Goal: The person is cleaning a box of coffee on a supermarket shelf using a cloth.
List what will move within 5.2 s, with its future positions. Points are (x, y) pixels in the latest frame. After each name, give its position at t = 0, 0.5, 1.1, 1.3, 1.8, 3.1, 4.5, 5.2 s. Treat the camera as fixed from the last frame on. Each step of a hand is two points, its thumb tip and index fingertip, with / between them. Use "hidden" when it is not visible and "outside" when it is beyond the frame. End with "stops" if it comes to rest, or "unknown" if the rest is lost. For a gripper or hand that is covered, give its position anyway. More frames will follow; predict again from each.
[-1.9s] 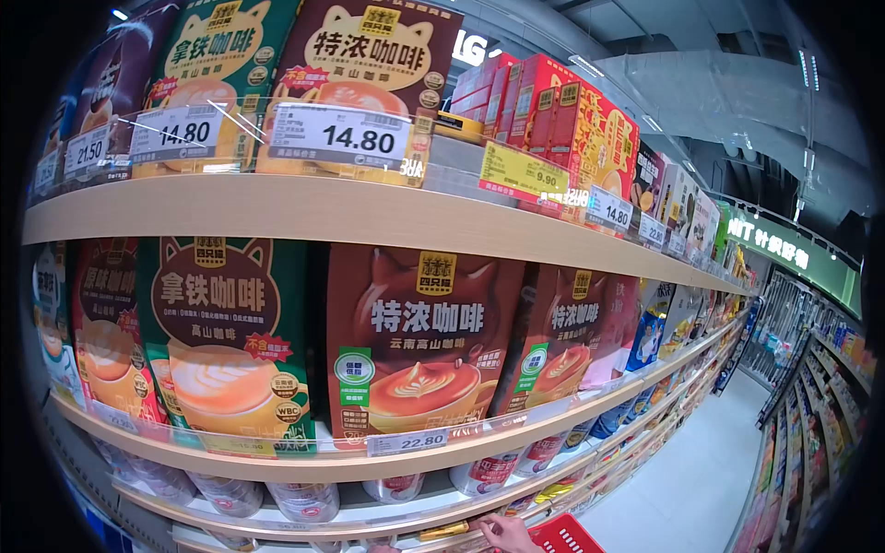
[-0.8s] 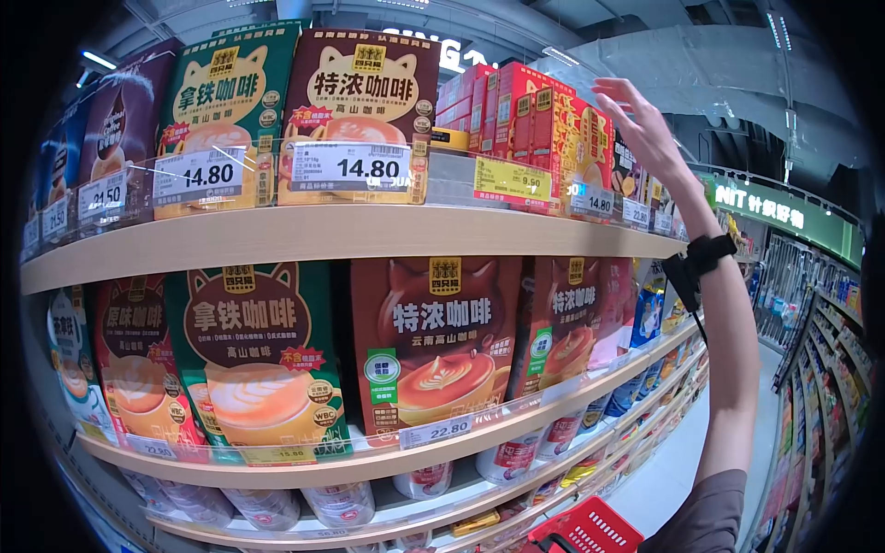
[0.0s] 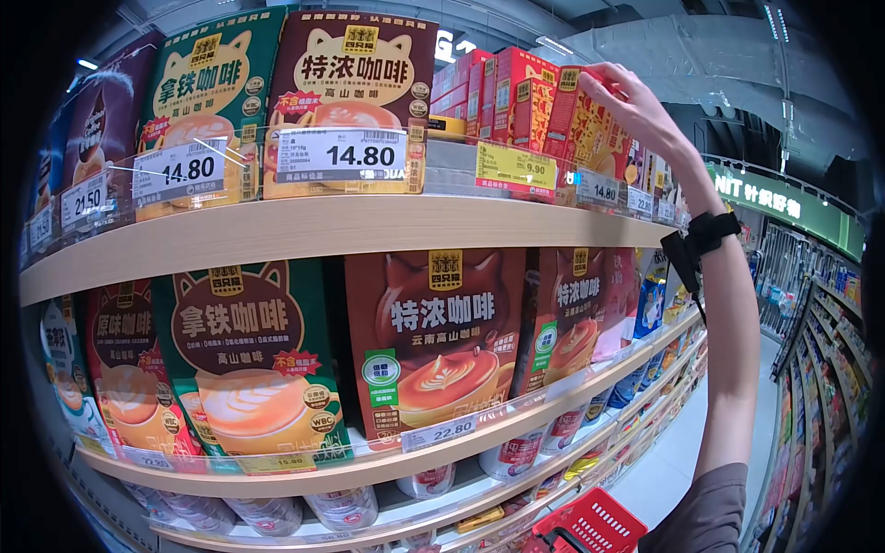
red and yellow coffee box: (586, 133) (603, 134) (676, 141) (672, 260) (540, 485) (545, 483) (565, 470) (573, 463)
right hand: (582, 84)/(582, 75) (624, 106)/(611, 90) (727, 96)/(708, 81) (730, 197)/(711, 163) (554, 473)/(548, 443) (603, 447)/(589, 443) (604, 459)/(594, 443) (626, 450)/(621, 423)

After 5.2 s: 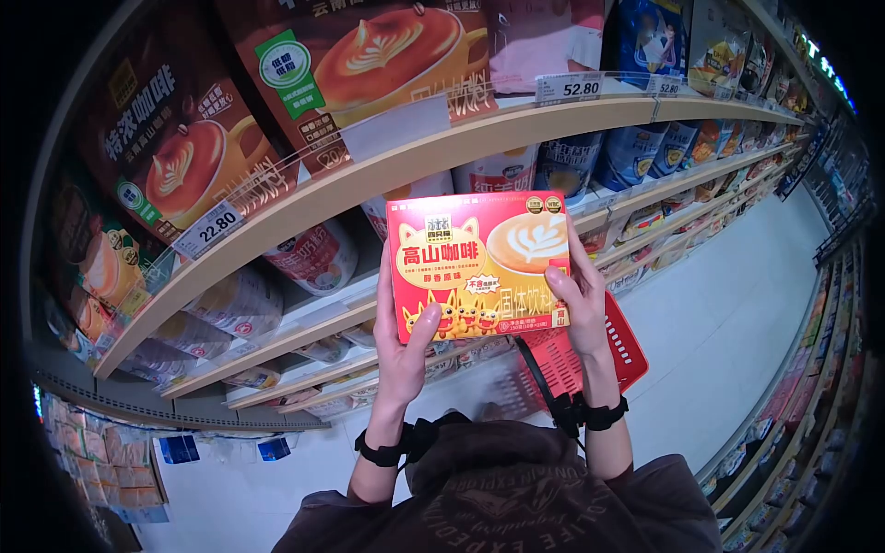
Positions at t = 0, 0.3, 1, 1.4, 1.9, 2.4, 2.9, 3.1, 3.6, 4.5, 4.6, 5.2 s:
red and yellow coffee box: (478, 267) (479, 266) (482, 276) (486, 283) (473, 266) (470, 297) (464, 298) (466, 298) (463, 300) (487, 272) (488, 280) (485, 300)
right hand: (548, 273)/(561, 215) (548, 272)/(561, 213) (531, 299)/(545, 249) (531, 306)/(548, 264) (501, 328)/(541, 283) (482, 408)/(491, 293) (473, 401)/(486, 292) (474, 402)/(488, 293) (474, 405)/(485, 296) (572, 290)/(561, 258) (580, 276)/(566, 250) (578, 264)/(566, 242)

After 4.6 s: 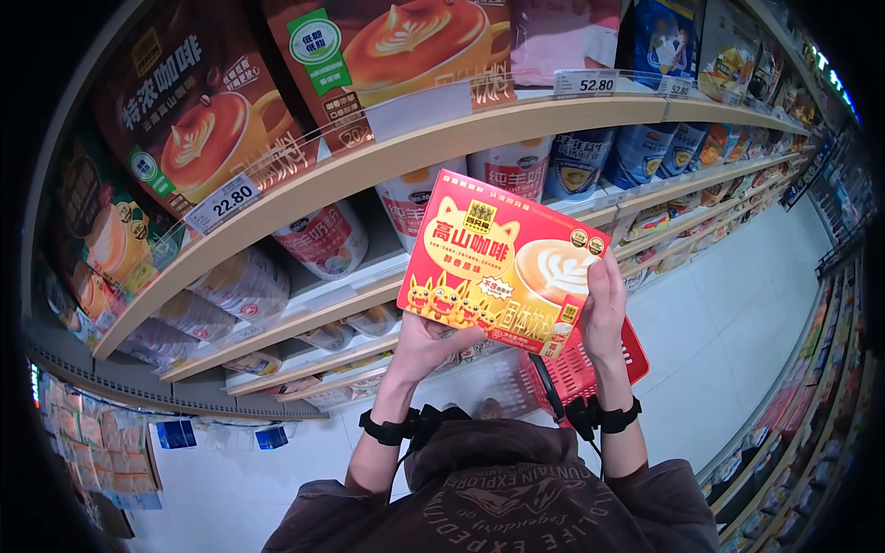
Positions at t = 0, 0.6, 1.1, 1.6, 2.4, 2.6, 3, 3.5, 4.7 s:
red and yellow coffee box: (502, 263) (498, 283) (486, 276) (458, 275) (475, 278) (475, 277) (475, 277) (481, 279) (483, 316)
left hand: (479, 332)/(463, 283) (489, 362)/(481, 315) (479, 350)/(468, 308) (474, 338)/(459, 295) (475, 329)/(448, 251) (470, 328)/(447, 250) (470, 329)/(444, 248) (501, 336)/(441, 236) (465, 337)/(436, 298)
right hand: (593, 262)/(579, 238) (591, 250)/(579, 229) (578, 262)/(574, 223) (510, 320)/(521, 267) (498, 354)/(497, 279) (493, 357)/(496, 279) (493, 354)/(496, 277) (480, 381)/(493, 298) (491, 336)/(498, 301)

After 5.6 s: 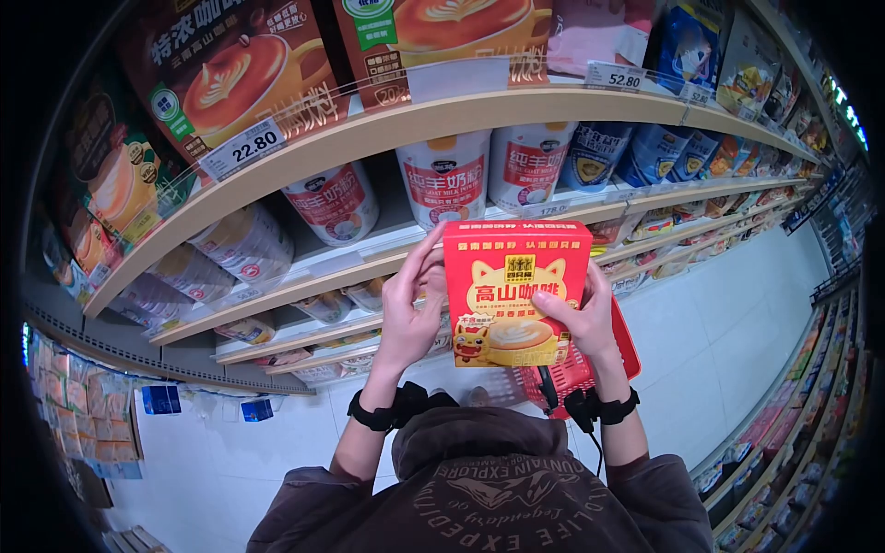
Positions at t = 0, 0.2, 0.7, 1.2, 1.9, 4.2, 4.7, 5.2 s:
red and yellow coffee box: (514, 293) (536, 287) (522, 288) (510, 285) (509, 286) (405, 323) (423, 323) (473, 301)
left hand: (460, 279)/(440, 232) (473, 292)/(482, 248) (495, 310)/(488, 274) (493, 318)/(470, 272) (482, 327)/(495, 294) (393, 338)/(383, 319) (407, 336)/(399, 314) (453, 307)/(453, 288)
right hand: (537, 296)/(547, 253) (564, 269)/(567, 240) (580, 262)/(552, 244) (576, 279)/(544, 252) (581, 275)/(554, 253) (474, 272)/(481, 257) (478, 269)/(482, 266) (584, 286)/(578, 253)

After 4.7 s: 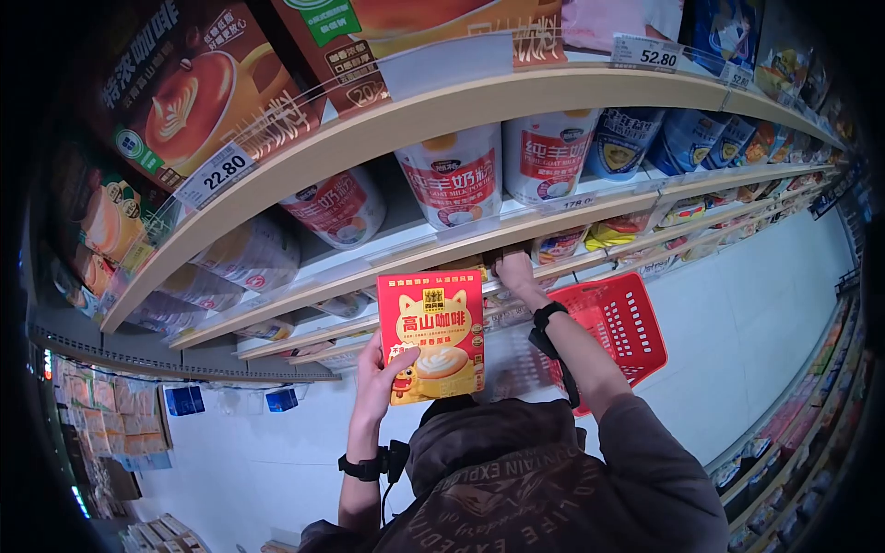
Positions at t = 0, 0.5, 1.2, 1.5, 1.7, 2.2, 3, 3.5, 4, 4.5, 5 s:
red and yellow coffee box: (433, 336) (487, 312) (496, 300) (499, 305) (499, 300) (500, 302) (484, 293) (492, 292) (494, 289) (494, 270) (516, 305)
reddish-brown cloth with checkered trim: hidden (588, 273) (474, 308) (485, 273) (477, 282) (471, 240) (528, 225) (533, 219) (544, 227) (459, 349) (515, 235)
left hand: (416, 352)/(408, 326) (464, 322)/(465, 297) (463, 321)/(468, 297) (473, 318)/(473, 290) (467, 314)/(468, 282) (477, 310)/(476, 275) (459, 303)/(457, 265) (466, 305)/(467, 271) (459, 299)/(464, 266) (452, 278)/(463, 259) (473, 292)/(489, 273)
right hand: (499, 261)/(503, 257) (610, 296)/(604, 259) (508, 338)/(488, 282) (533, 286)/(508, 255) (514, 307)/(491, 276) (504, 282)/(488, 239) (541, 276)/(536, 232) (545, 274)/(538, 229) (569, 279)/(560, 253) (497, 379)/(479, 361) (544, 278)/(528, 247)

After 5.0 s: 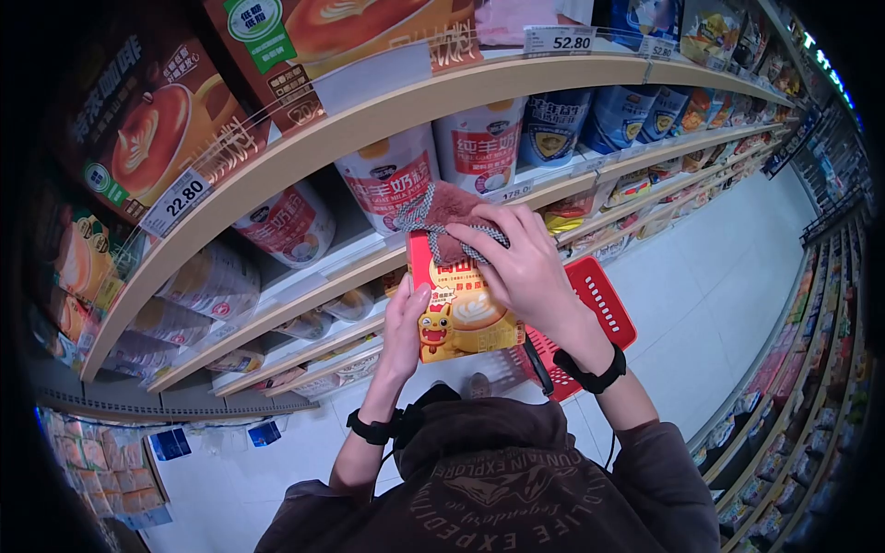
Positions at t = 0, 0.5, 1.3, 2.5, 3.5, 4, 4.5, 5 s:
red and yellow coffee box: (465, 293) (445, 278) (445, 285) (472, 269) (440, 301) (429, 312) (411, 287) (427, 275)
reddish-brown cloth with checkered trim: (451, 224) (468, 306) (516, 256) (416, 310) (453, 234) (422, 297) (434, 388) (502, 268)
left hand: (422, 286)/(435, 267) (401, 286)/(417, 269) (432, 307)/(415, 278) (435, 312)/(420, 290) (397, 280)/(421, 265) (402, 287)/(423, 271) (375, 279)/(404, 266) (391, 262)/(404, 253)
right hand: (486, 261)/(463, 233) (505, 323)/(491, 309) (535, 268)/(532, 241) (454, 350)/(427, 329) (504, 264)/(476, 239) (480, 322)/(447, 309) (488, 400)/(448, 395) (494, 292)/(509, 257)

